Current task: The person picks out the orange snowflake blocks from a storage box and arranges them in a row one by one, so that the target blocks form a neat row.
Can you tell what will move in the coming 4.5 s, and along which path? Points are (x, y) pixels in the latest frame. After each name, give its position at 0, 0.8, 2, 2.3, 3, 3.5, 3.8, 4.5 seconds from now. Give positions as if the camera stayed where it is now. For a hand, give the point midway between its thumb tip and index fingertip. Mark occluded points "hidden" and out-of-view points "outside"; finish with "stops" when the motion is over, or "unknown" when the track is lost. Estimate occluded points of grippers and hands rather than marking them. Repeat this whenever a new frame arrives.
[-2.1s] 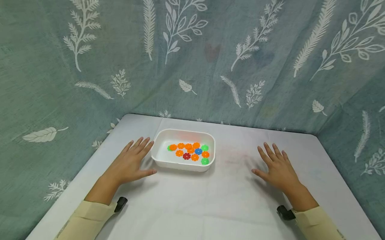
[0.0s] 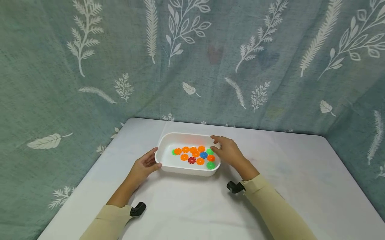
orange snowflake block: (202, 149) (202, 149) (199, 143) (199, 142) (208, 136) (214, 137) (219, 137) (229, 142)
left hand: (153, 155) (156, 147) stops
right hand: (204, 142) (197, 137) (194, 143) (194, 142) (202, 135) (208, 136) (213, 136) (224, 141)

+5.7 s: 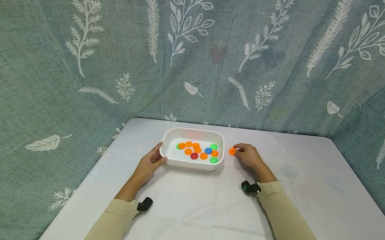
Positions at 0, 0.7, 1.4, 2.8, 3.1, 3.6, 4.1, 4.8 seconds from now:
orange snowflake block: (215, 153) (215, 153) (215, 153) hidden hidden (211, 153) (209, 153) (207, 149)
right hand: (227, 150) (227, 147) (213, 137) (202, 152) (203, 153) (206, 152) (203, 153) (201, 147)

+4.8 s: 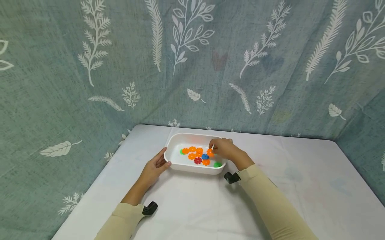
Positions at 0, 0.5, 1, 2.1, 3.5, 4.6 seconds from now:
orange snowflake block: (210, 153) (215, 143) (224, 142) (239, 149) (245, 156) (246, 156)
right hand: (204, 150) (209, 142) (219, 141) (234, 147) (241, 154) (241, 153)

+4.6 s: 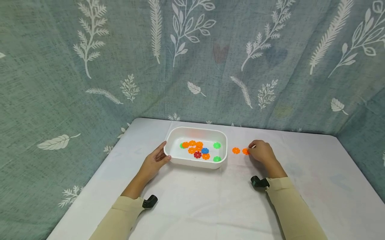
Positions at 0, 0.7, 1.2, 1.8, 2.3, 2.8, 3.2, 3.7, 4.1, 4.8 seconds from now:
right hand: (242, 148) (234, 138) (222, 134) (208, 138) (199, 145) (196, 150) (197, 149) (201, 147) (199, 156) (200, 154)

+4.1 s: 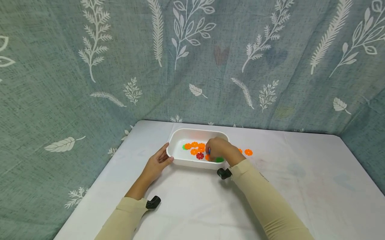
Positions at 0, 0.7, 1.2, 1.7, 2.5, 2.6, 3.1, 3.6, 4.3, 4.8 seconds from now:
orange snowflake block: (208, 157) (208, 157) (207, 152) (213, 144) (244, 145) (246, 145) (252, 146) (257, 148) (258, 151) (258, 151)
right hand: (201, 157) (202, 155) (201, 149) (207, 142) (238, 142) (241, 142) (247, 144) (251, 145) (253, 148) (253, 148)

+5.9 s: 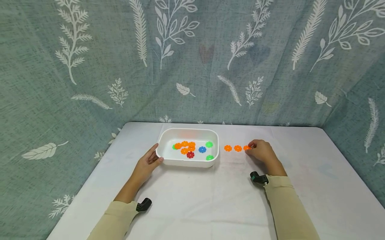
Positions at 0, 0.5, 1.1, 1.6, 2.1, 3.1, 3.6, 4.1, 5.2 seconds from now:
right hand: (240, 148) (240, 144) (226, 131) (206, 133) (184, 140) (183, 144) (182, 146) (183, 147) (186, 144)

